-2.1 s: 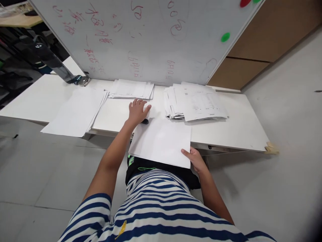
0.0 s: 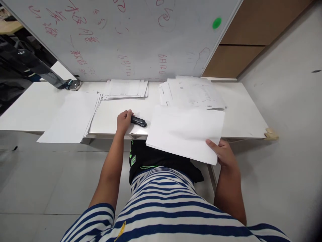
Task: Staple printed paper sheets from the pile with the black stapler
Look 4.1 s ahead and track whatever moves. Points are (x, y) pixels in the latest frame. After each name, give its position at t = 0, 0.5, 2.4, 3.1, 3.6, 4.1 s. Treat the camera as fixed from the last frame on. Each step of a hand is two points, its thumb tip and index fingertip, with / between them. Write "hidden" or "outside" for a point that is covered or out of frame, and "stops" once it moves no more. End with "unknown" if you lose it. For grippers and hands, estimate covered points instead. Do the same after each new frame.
large white paper set: (186, 132) (193, 111) hidden (71, 120) stops
small printed sheets with table: (199, 95) (199, 95) (199, 95) (199, 95) (221, 95) (269, 99)
left hand: (130, 110)/(134, 115) (144, 140)/(147, 133) unknown
right hand: (206, 140)/(205, 140) (200, 135)/(201, 129) (188, 131)/(192, 124) (190, 108)/(194, 101) (205, 105)/(207, 98) (221, 114)/(229, 101)

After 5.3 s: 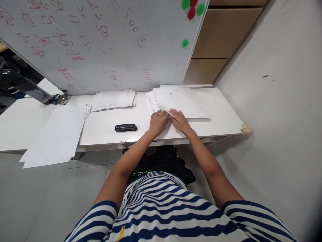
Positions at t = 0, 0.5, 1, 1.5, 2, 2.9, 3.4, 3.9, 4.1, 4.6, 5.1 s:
black stapler: (126, 128) (126, 128) (126, 128) (126, 129) (128, 129) (132, 129) (128, 130) (132, 129) (133, 130) (134, 129) (127, 130)
small printed sheets with table: (181, 109) (179, 108) (153, 130) (156, 140) (151, 138) (145, 136) (145, 137) (148, 136) (164, 133) (162, 135) (148, 132)
left hand: (166, 120)/(170, 115) (169, 124)/(169, 118) (147, 131)/(150, 128) (132, 134)/(130, 126) (130, 131)/(128, 127) (134, 118)/(132, 118) (135, 119)/(135, 119) (129, 116)/(130, 118) (131, 117)/(132, 119) (130, 117)/(131, 116) (138, 149)/(149, 147)
right hand: (172, 116)/(168, 111) (176, 119)/(175, 108) (171, 140)/(173, 124) (169, 137)/(169, 137) (164, 135)/(164, 134) (158, 137)/(158, 135) (158, 137)/(158, 135) (165, 134)/(163, 134) (181, 130)/(180, 128) (179, 133)/(178, 129) (167, 130)/(166, 128)

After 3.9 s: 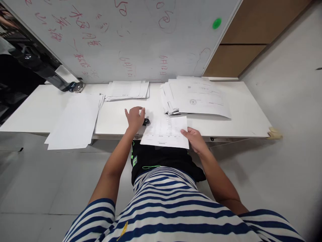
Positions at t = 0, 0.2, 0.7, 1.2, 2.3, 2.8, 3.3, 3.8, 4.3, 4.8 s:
small printed sheets with table: (165, 131) (183, 130) (180, 131) (165, 126) (130, 85) stops
left hand: (143, 108)/(144, 110) (145, 109)/(145, 111) (145, 108)/(145, 108) (154, 144)/(163, 142) (126, 98)/(124, 98) (123, 93)/(126, 97) (116, 81)/(120, 90) (125, 94)/(131, 96) (157, 132)/(159, 124) (162, 129)/(163, 127)
right hand: (181, 130)/(179, 129) (201, 128)/(199, 125) (199, 130)/(196, 126) (184, 126)/(182, 123) (175, 125)/(172, 123) (174, 125)/(172, 123) (175, 125)/(172, 123) (183, 122)/(179, 117) (199, 102)/(196, 96) (187, 108)/(185, 102)

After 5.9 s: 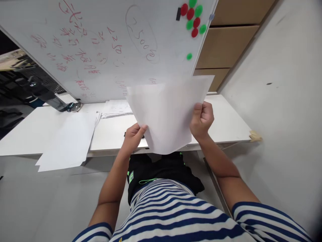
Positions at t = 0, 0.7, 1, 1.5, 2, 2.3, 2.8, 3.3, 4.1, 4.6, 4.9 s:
black stapler: (126, 134) (126, 134) (126, 134) (126, 134) (126, 134) (126, 134) (136, 133) (135, 132) (136, 133) (135, 133) (138, 133)
large paper set with round stamp: (169, 113) (167, 121) (167, 112) (165, 117) (147, 111) (160, 117) (179, 142) (173, 146) (162, 146) stops
left hand: (145, 125)/(148, 124) (145, 127)/(144, 127) (147, 129)/(146, 131) (149, 130)/(151, 132) (144, 130)/(145, 129) (160, 137)/(161, 134) (140, 134)/(137, 130) (137, 133)/(135, 130) (136, 123)/(136, 122) (143, 125)/(139, 120) (138, 120)/(136, 119)
right hand: (199, 105)/(195, 104) (178, 122)/(181, 120) (177, 123)/(178, 121) (176, 126)/(176, 122) (177, 132)/(187, 121) (177, 139)/(175, 136) (200, 149)/(200, 146) (193, 148)/(192, 147) (182, 148)/(179, 147) (180, 151)/(178, 150) (180, 150)/(178, 151)

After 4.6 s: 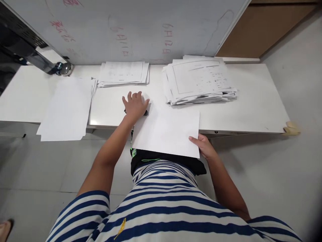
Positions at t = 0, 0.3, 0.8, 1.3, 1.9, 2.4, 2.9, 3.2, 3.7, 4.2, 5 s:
large paper set with round stamp: (168, 130) (168, 131) (199, 124) (198, 124) (143, 100) (46, 93) (57, 106) (63, 112) stops
printed sheet with black border: (194, 79) (194, 79) (194, 79) (194, 79) (194, 79) (194, 79) (194, 79) (194, 79) (194, 79) (197, 76) (190, 114)
small printed slips: (210, 77) (210, 77) (210, 77) (210, 77) (210, 77) (210, 77) (210, 77) (210, 77) (210, 77) (211, 73) (196, 105)
left hand: (148, 101)/(142, 95) (141, 95)/(139, 93) (138, 105)/(138, 109) (137, 105)/(139, 109) (141, 139)/(140, 132) (44, 116)/(46, 120) unknown
right hand: (189, 137)/(187, 135) (190, 137)/(186, 136) (236, 134)/(233, 132) (227, 135)/(224, 132) (154, 141)/(154, 132) (173, 135)/(179, 123) (187, 135)/(193, 124) (193, 125)/(192, 120) (186, 90)/(192, 83) (193, 86)/(189, 85) (194, 123)/(189, 118)

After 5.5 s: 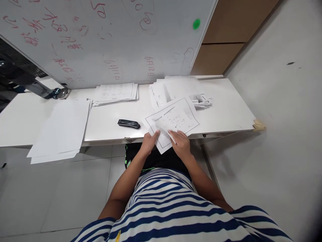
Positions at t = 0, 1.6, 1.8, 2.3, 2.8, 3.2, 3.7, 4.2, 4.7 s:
printed sheet with black border: (172, 125) (171, 134) (171, 135) (171, 136) (171, 134) (182, 93) (180, 96) (178, 100) (178, 100)
small printed slips: (176, 121) (177, 71) (180, 87) (180, 88) (194, 77) (239, 64) (212, 80) (150, 124) (160, 126)
left hand: (159, 129)/(160, 130) (150, 135)/(153, 136) (151, 136)/(154, 137) (152, 137)/(154, 137) (149, 132)/(151, 133) (162, 94)/(162, 98) unknown
right hand: (171, 137)/(166, 131) (181, 88)/(180, 75) (176, 98)/(177, 93) (171, 98)/(176, 96) (204, 82)/(203, 79) (247, 93)/(251, 81) (223, 104)/(228, 89) (152, 154)/(149, 143) (173, 127)/(188, 102)

